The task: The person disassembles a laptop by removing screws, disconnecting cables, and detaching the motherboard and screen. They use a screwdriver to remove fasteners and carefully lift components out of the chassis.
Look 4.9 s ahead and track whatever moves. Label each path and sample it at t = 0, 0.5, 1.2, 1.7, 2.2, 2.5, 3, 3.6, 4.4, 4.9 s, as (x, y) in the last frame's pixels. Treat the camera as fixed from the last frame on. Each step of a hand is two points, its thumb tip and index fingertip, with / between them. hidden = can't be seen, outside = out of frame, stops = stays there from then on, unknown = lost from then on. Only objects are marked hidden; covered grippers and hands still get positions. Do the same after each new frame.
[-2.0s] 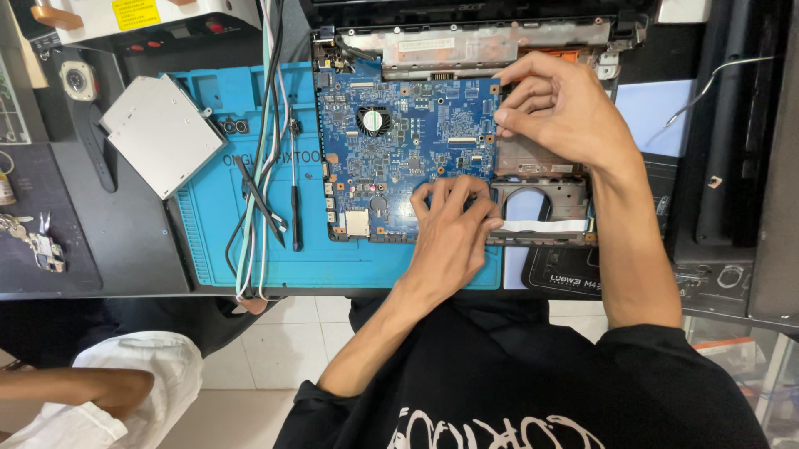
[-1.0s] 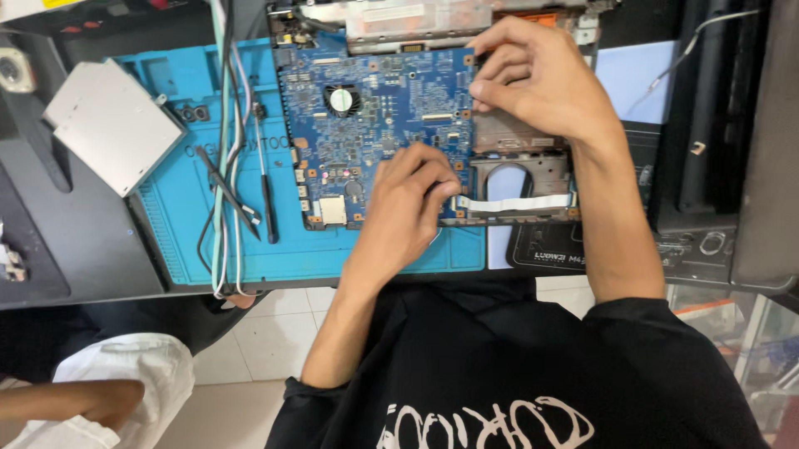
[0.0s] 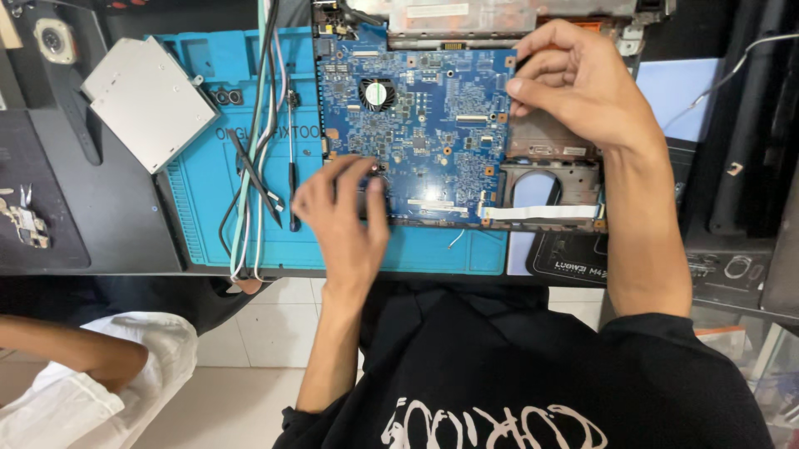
black-handled screwdriver: (293, 165) (293, 165) (245, 116) (255, 74) (259, 65) (264, 55) (271, 53) (290, 47) (298, 26) (300, 27)
left hand: (379, 184)/(374, 162) (297, 187)/(279, 177) (227, 138)/(218, 126) (248, 88)/(237, 71) (242, 77)/(241, 67) (242, 64)/(246, 53) (245, 61)/(255, 53) (291, 50)/(260, 40) (300, 42)/(271, 4) (295, 27)/(260, 0)

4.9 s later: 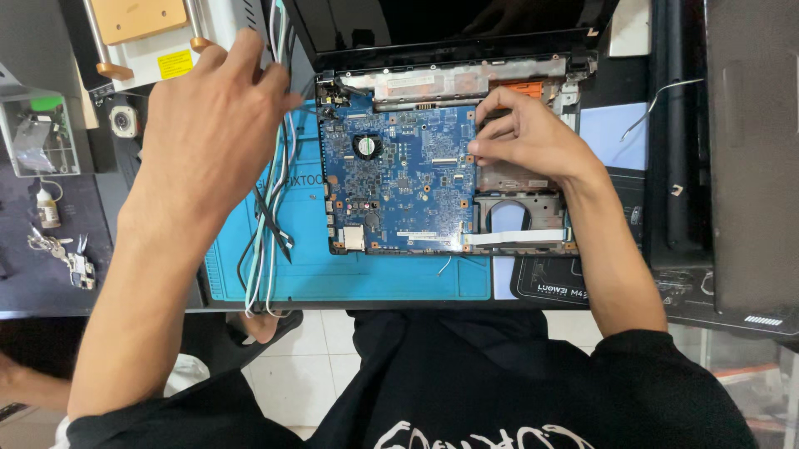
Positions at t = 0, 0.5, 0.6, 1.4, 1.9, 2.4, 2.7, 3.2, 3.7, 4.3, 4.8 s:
black-handled screwdriver: (297, 102) (288, 106) (286, 106) (249, 173) (302, 208) stops
left hand: (291, 103)/(266, 87) (281, 103)/(264, 95) (273, 121)/(264, 90) (227, 197)/(227, 198) (302, 229)/(295, 231) (317, 226)/(321, 212) (326, 231)/(324, 216) (329, 236)/(324, 221) (330, 234)/(323, 220) (328, 231)/(326, 217) (328, 228)/(319, 205)
right hand: (472, 150)/(477, 126) (473, 155)/(479, 126) (474, 156)/(478, 125) (480, 156)/(474, 133) (482, 160)/(474, 133) (479, 151)/(469, 127) (482, 162)/(460, 121) (489, 179)/(461, 126) (479, 160)/(461, 141) (474, 169)/(468, 128) (481, 154)/(472, 134)

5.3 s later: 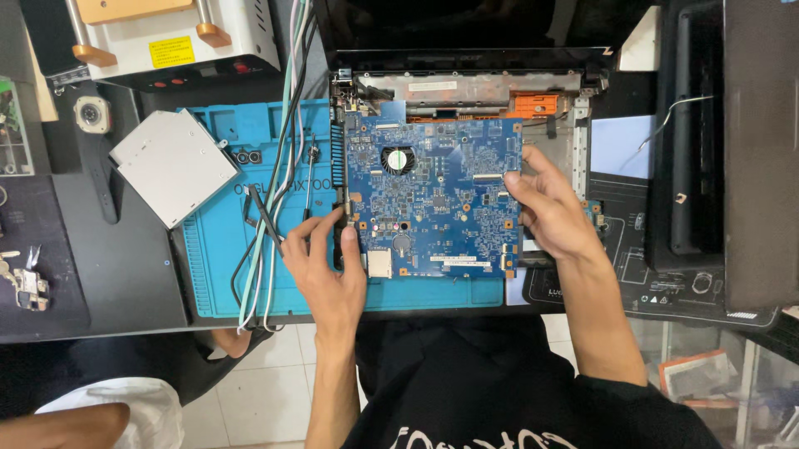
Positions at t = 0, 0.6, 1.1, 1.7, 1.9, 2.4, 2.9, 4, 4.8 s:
blue laptop motherboard: (434, 196) (439, 214) (451, 211) (451, 199) (455, 198) (463, 196) (463, 199) (433, 210) (447, 205)
black-handled screwdriver: (307, 208) (307, 208) (307, 208) (307, 208) (307, 208) (307, 208) (287, 225) (405, 242) (387, 225)
cooling fan with copper heatsink: (397, 160) (388, 187) (393, 233) (417, 234) (425, 237) (427, 224) (427, 229) (404, 254) (406, 250)
left hand: (351, 231)/(338, 212) (350, 242)/(326, 223) (330, 219)/(326, 206) (349, 212)/(360, 200) (359, 221)/(369, 198) (304, 229)/(285, 227) (284, 247)/(277, 240) (386, 252)/(382, 243) (354, 247)/(348, 230)
right hand: (510, 176)/(499, 160) (531, 224)/(523, 181) (526, 240)/(530, 208) (543, 192)/(521, 155) (529, 202)/(529, 154) (528, 198)/(533, 150) (530, 199)/(566, 134) (489, 212)/(490, 206) (489, 211)/(483, 177)

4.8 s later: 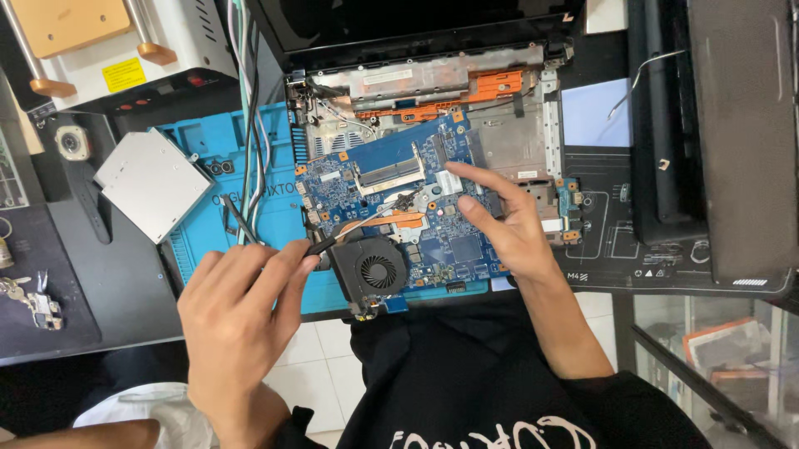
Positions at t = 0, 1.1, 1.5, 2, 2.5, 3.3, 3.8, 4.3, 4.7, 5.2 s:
blue laptop motherboard: (399, 210) (398, 192) (399, 185) stops
black-handled screwdriver: (335, 239) (402, 190) (412, 179) (416, 178) hidden hidden hidden hidden hidden hidden
cooling fan with copper heatsink: (378, 253) (406, 202) hidden hidden hidden hidden hidden hidden hidden hidden
left hand: (313, 261)/(301, 246) (368, 230)/(363, 214) (365, 216)/(371, 196) (367, 210)/(369, 197) (378, 211)/(381, 191) (406, 198)/(404, 191) (385, 192)/(378, 193) (393, 188)/(392, 180) (397, 186)/(391, 178) (398, 191)/(405, 169)
right hand: (458, 205)/(450, 170) (448, 190)/(448, 152) (439, 193)/(448, 147) (439, 190)/(474, 166) (438, 194)/(461, 160) (431, 189)/(436, 156) (446, 188)/(435, 159) (442, 187)/(438, 156) (436, 188)/(437, 154) (435, 185)/(438, 156)

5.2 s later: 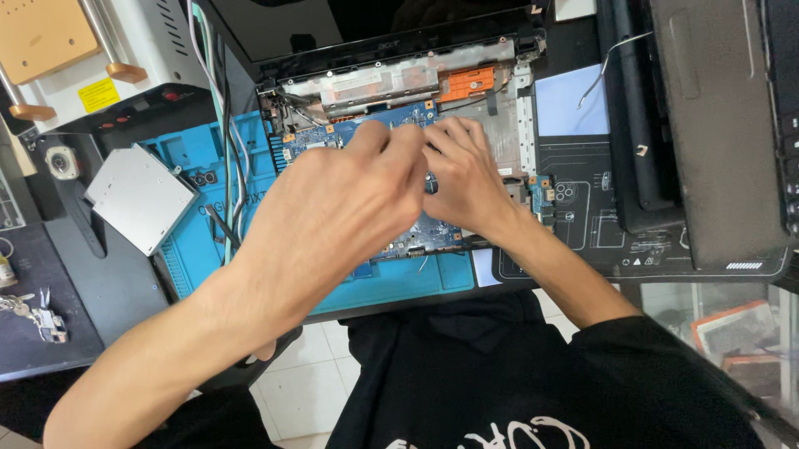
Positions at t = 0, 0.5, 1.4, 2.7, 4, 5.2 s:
left hand: (365, 193)/(369, 171) (348, 194)/(335, 193) (342, 194)/(325, 203) (342, 197)/(347, 180) (301, 203)/(298, 195) (293, 205)/(301, 181)
right hand: (415, 183)/(415, 154) (409, 185)/(409, 159) (408, 184)/(406, 159) (404, 196)/(401, 160) (388, 216)/(375, 164) (399, 206)/(378, 162)

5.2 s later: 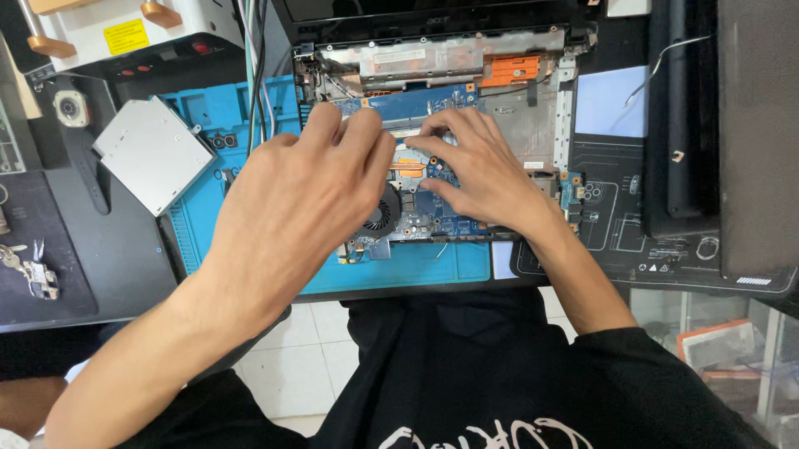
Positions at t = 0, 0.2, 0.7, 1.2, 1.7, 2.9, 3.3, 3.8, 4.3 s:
black-handled screwdriver: hidden hidden hidden hidden hidden hidden (229, 171) (267, 206) (281, 203)
cooling fan with copper heatsink: (386, 200) (386, 200) (386, 200) (386, 200) (386, 200) (386, 200) (386, 200) (366, 204) (369, 207)
left hand: (329, 177)/(342, 153) (338, 181)/(347, 159) (340, 175)/(343, 157) (343, 174)/(347, 159) (349, 170)/(338, 163) (320, 174)/(322, 155) (205, 186)/(189, 196) (262, 228)/(255, 237) (271, 225)/(255, 229)
right hand: (425, 192)/(410, 143) (424, 193)/(410, 143) (423, 192)/(413, 145) (426, 190)/(416, 143) (426, 190)/(416, 143) (427, 188)/(421, 151) (439, 182)/(427, 140) (441, 179)/(439, 147) (441, 181)/(442, 154)

